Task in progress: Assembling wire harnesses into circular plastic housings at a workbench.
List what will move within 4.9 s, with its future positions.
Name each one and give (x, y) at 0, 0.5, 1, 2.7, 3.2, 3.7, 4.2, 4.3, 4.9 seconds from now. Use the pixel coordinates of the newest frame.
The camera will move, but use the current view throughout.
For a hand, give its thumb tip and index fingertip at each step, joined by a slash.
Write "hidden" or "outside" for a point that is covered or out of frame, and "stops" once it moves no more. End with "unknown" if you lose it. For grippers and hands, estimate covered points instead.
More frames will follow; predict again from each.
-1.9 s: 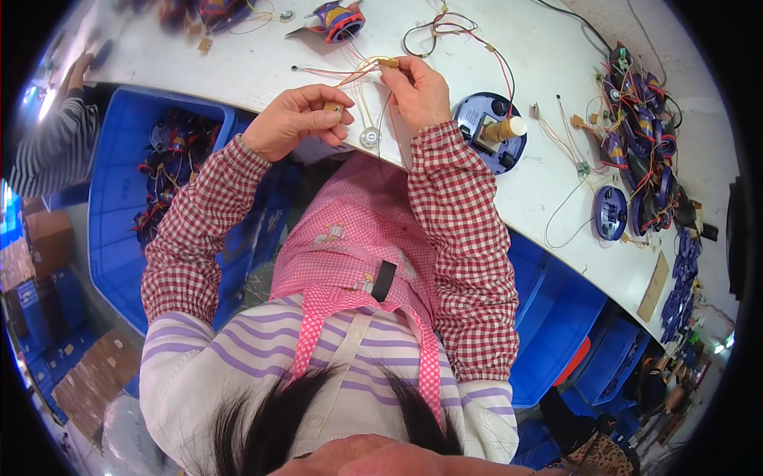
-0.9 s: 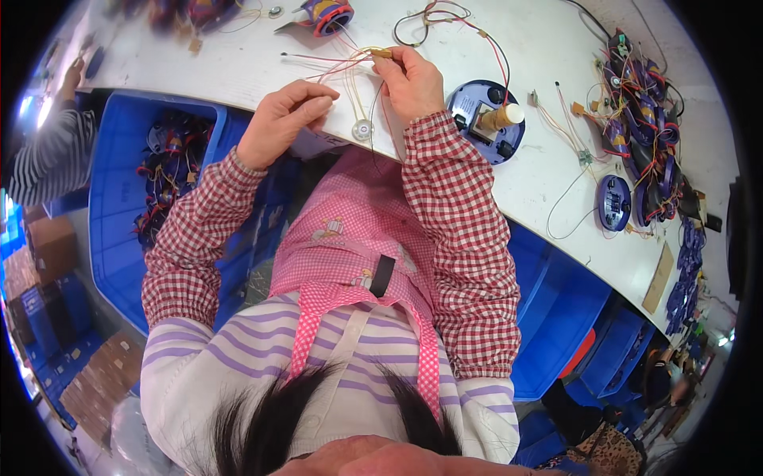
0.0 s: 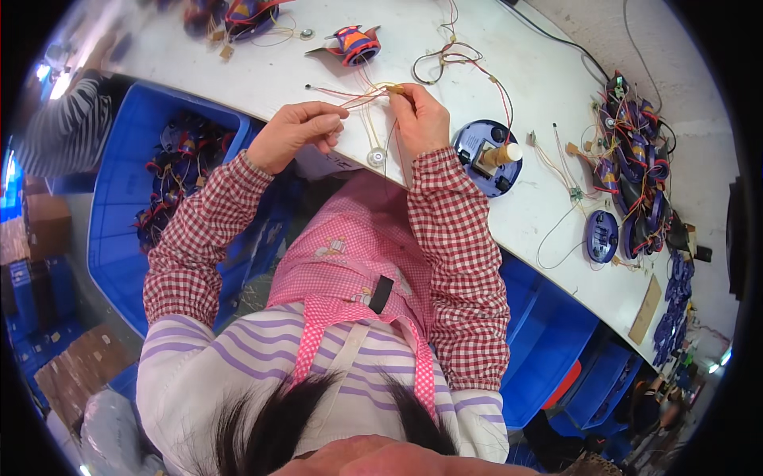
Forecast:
round purple plastic housing: (485, 158) (485, 158) (485, 158) (485, 158) (485, 158) (485, 158) (485, 158) (485, 158) (494, 144)
wire harness with circuit boards and speaker: (367, 96) (370, 103) (371, 98) (378, 90) (377, 90) (381, 88) stops
left hand: (336, 120)/(347, 117) (339, 124)/(354, 117) (347, 135)/(358, 127) (359, 139)/(370, 127) (361, 137)/(372, 127) (365, 139)/(374, 135) (361, 138)/(370, 133) (356, 132)/(364, 121) (478, 191)/(480, 120)
right hand: (393, 99)/(395, 87) (377, 162)/(376, 141) (387, 149)/(386, 135) (386, 148)/(385, 137) (386, 148)/(385, 137) (385, 152)/(382, 136) (373, 148)/(373, 133) (368, 157)/(377, 135) (472, 164)/(485, 147)

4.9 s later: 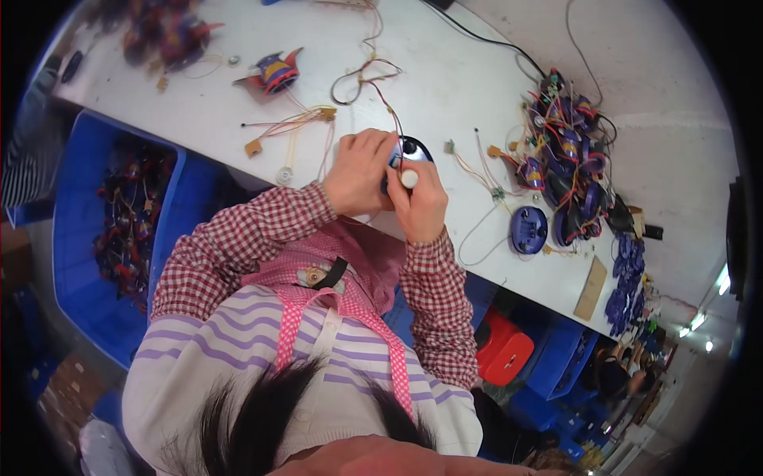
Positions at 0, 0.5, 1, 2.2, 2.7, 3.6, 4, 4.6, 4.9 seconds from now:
purple toy figure with red collar: (275, 74) (275, 74) (278, 69) (267, 90) (108, 58) hidden hidden hidden hidden
round purple plastic housing: (408, 157) (404, 169) (404, 169) (281, 143) (102, 70) hidden hidden hidden hidden
wooden-handled test probe: (407, 175) (454, 122) (444, 121) stops
purple toy figure with red collar: (531, 173) (531, 173) (531, 173) (531, 173) (531, 173) (531, 173) (535, 172) (538, 201) (540, 130)
round purple plastic housing: (528, 230) (528, 230) (528, 230) (528, 230) (528, 230) (502, 237) (421, 266) (454, 293) (499, 292)
wire harness with circuit boards and speaker: (496, 190) (496, 190) (496, 190) (496, 190) (496, 190) (496, 190) (495, 199) (493, 211) (495, 189)
left hand: (397, 200)/(396, 134) (292, 96)/(248, 67) (284, 77)/(236, 55) (266, 137)/(276, 102) (79, 89)/(79, 71) (412, 234)/(424, 220) (524, 191)/(544, 185) (538, 193)/(549, 187) (533, 125)/(532, 118)
right hand: (387, 178)/(398, 163) (444, 116)/(457, 109) (319, 124)/(328, 115) (325, 117)/(328, 85) (398, 230)/(403, 221) (517, 245)/(514, 242) (443, 263)/(445, 253) (477, 288)/(477, 277) (513, 285)/(510, 277)

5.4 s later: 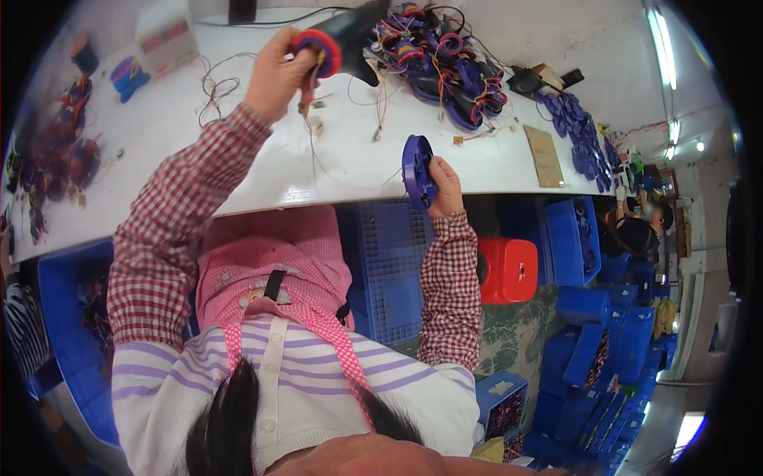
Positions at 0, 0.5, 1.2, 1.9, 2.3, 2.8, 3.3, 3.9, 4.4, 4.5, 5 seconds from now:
wooden-handled test probe: (275, 92) (275, 92) (275, 92) (286, 106) (278, 138) (269, 148) (282, 135) stops
purple toy figure with red collar: (328, 50) (153, 130) (143, 147) (150, 140) stops
round purple plastic housing: (417, 173) (297, 169) (275, 154) (275, 154) (276, 154) (275, 150) (274, 143) (277, 135) stops
wire harness with circuit boards and speaker: (312, 117) (158, 220) (146, 198) (146, 198) (146, 198) (146, 198) (146, 198) (159, 206) (165, 208) stops
left hand: (311, 53)/(318, 41) (135, 139)/(138, 129) (155, 166)/(152, 159) (216, 167)/(210, 151) (257, 143)/(250, 138) (253, 147)/(247, 142) (221, 153)/(217, 140) (155, 197)/(155, 176) (162, 188)/(162, 186) stops
right hand: (432, 161)/(425, 157) (314, 143)/(312, 143) (300, 108)/(315, 91) (280, 106)/(286, 95) (274, 147)/(279, 131) (269, 156)/(271, 142) (280, 140)/(288, 125) (215, 275)/(211, 264) (196, 222)/(193, 213) (197, 213)/(192, 198) (193, 223)/(183, 195)

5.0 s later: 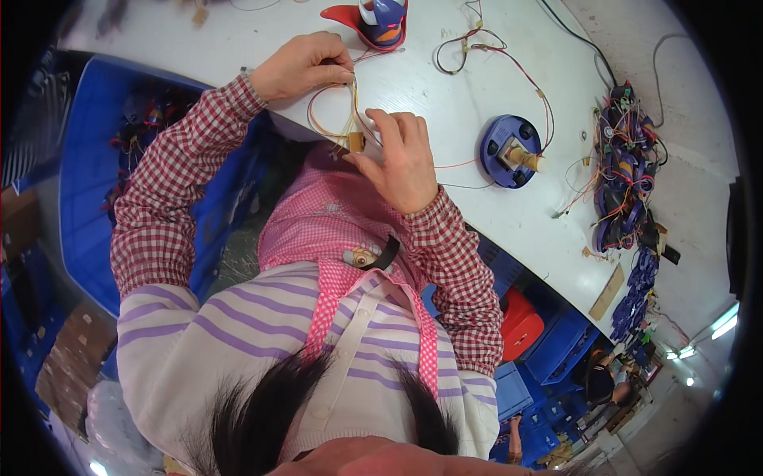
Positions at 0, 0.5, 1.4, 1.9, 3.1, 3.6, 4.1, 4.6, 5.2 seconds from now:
wooden-handled test probe: (521, 157) (521, 157) (521, 157) (521, 157) (521, 157) (521, 157) (521, 157) (522, 155) (549, 160)
wire harness with circuit boards and speaker: (346, 115) (342, 115) (352, 120) (363, 110) (367, 106) (369, 104) (376, 85) (386, 118) (386, 118)
left hand: (346, 76)/(342, 70) (329, 56)/(326, 46) (322, 182)/(328, 167) (356, 146)/(361, 140) (367, 134)/(374, 138) (373, 134)/(377, 143) (387, 108)/(393, 102) (484, 177)/(498, 119) (492, 175)/(505, 107)
right hand: (356, 153)/(369, 117) (354, 159)/(364, 130) (374, 135)/(377, 121) (385, 134)/(388, 126) (391, 150)/(394, 140) (389, 154)/(392, 144) (402, 151)/(419, 129) (508, 161)/(532, 145) (546, 157)/(556, 154)

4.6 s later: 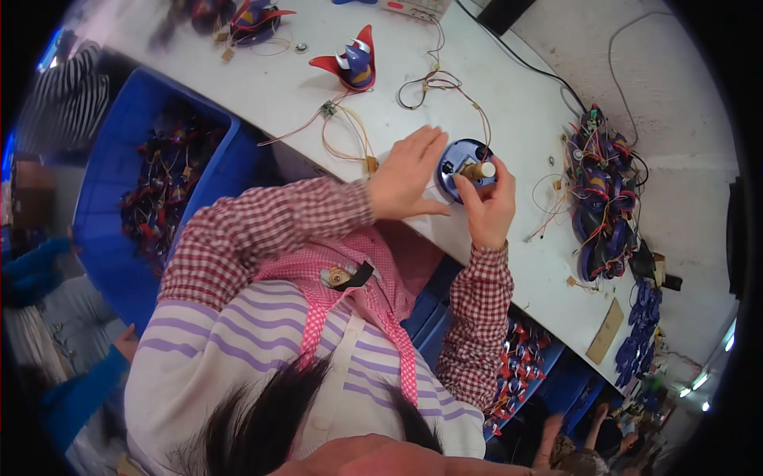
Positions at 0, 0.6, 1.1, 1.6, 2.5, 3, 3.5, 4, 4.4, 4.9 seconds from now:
wooden-handled test probe: (477, 171) (504, 172) (521, 163) stops
purple toy figure with red collar: (355, 64) (355, 64) (355, 64) (356, 58) (466, 142) (153, 35) (179, 19) hidden hidden hidden
round purple plastic housing: (465, 170) (471, 168) (466, 170) (466, 170) (477, 174) (184, 35) (170, 31) hidden hidden hidden
wire harness with circuit boards and speaker: (347, 134) (347, 134) (347, 134) (325, 104) (436, 195) (182, 90) hidden hidden hidden hidden
purple toy figure with red collar: hidden hidden hidden hidden hidden hidden (589, 184) (589, 184) (579, 168) (570, 162)
wire harness with circuit boards and speaker: hidden hidden hidden hidden hidden hidden hidden (563, 208) (563, 208) (533, 215)
left hand: (444, 195)/(446, 137) (457, 200)/(464, 135) (334, 97)/(311, 73) (365, 83)/(346, 54) (462, 178)/(457, 138) (166, 54)/(165, 32) (200, 4)/(208, 2) (226, 14)/(230, 4) (592, 192)/(586, 155) (581, 185)/(567, 146)
right hand: (464, 178)/(486, 161) (499, 169)/(507, 164) (528, 155)/(550, 152) (333, 112)/(346, 108) (498, 163)/(510, 158) (378, 126)/(392, 103) (400, 205)/(412, 195) (569, 236)/(567, 232) (589, 188)/(591, 189) (589, 189)/(591, 193)

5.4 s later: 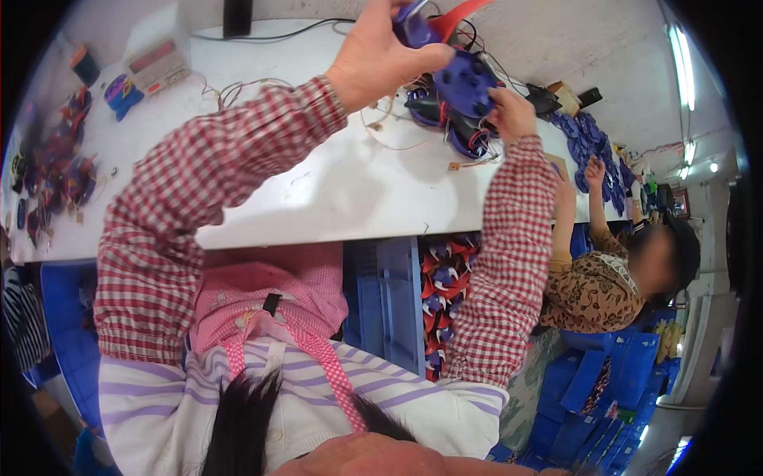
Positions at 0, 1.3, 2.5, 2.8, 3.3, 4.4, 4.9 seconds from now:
wooden-handled test probe: (312, 125) (312, 125) (240, 180) (245, 179) (260, 167) (234, 157) (234, 157)
purple toy figure with red collar: (423, 21) (136, 177) (123, 193) stops
round purple plastic housing: (466, 83) (249, 177) (250, 178) (250, 183) (244, 178) (233, 164) (233, 164)
wire harness with circuit boards and speaker: (384, 123) (147, 243) (147, 243) (147, 243) (147, 243) (177, 251) (173, 260)
left hand: (442, 59)/(411, 10) (142, 186)/(116, 169) (228, 175)/(224, 166) (229, 174)/(224, 167) (224, 178)/(217, 173) (199, 289)/(195, 265) (173, 294)/(179, 277)
right hand: (492, 90)/(488, 89) (291, 151)/(304, 136) (243, 182)/(243, 173) (242, 183)/(246, 175) (253, 168)/(260, 159) (155, 228)/(154, 220) (155, 213)/(155, 212)

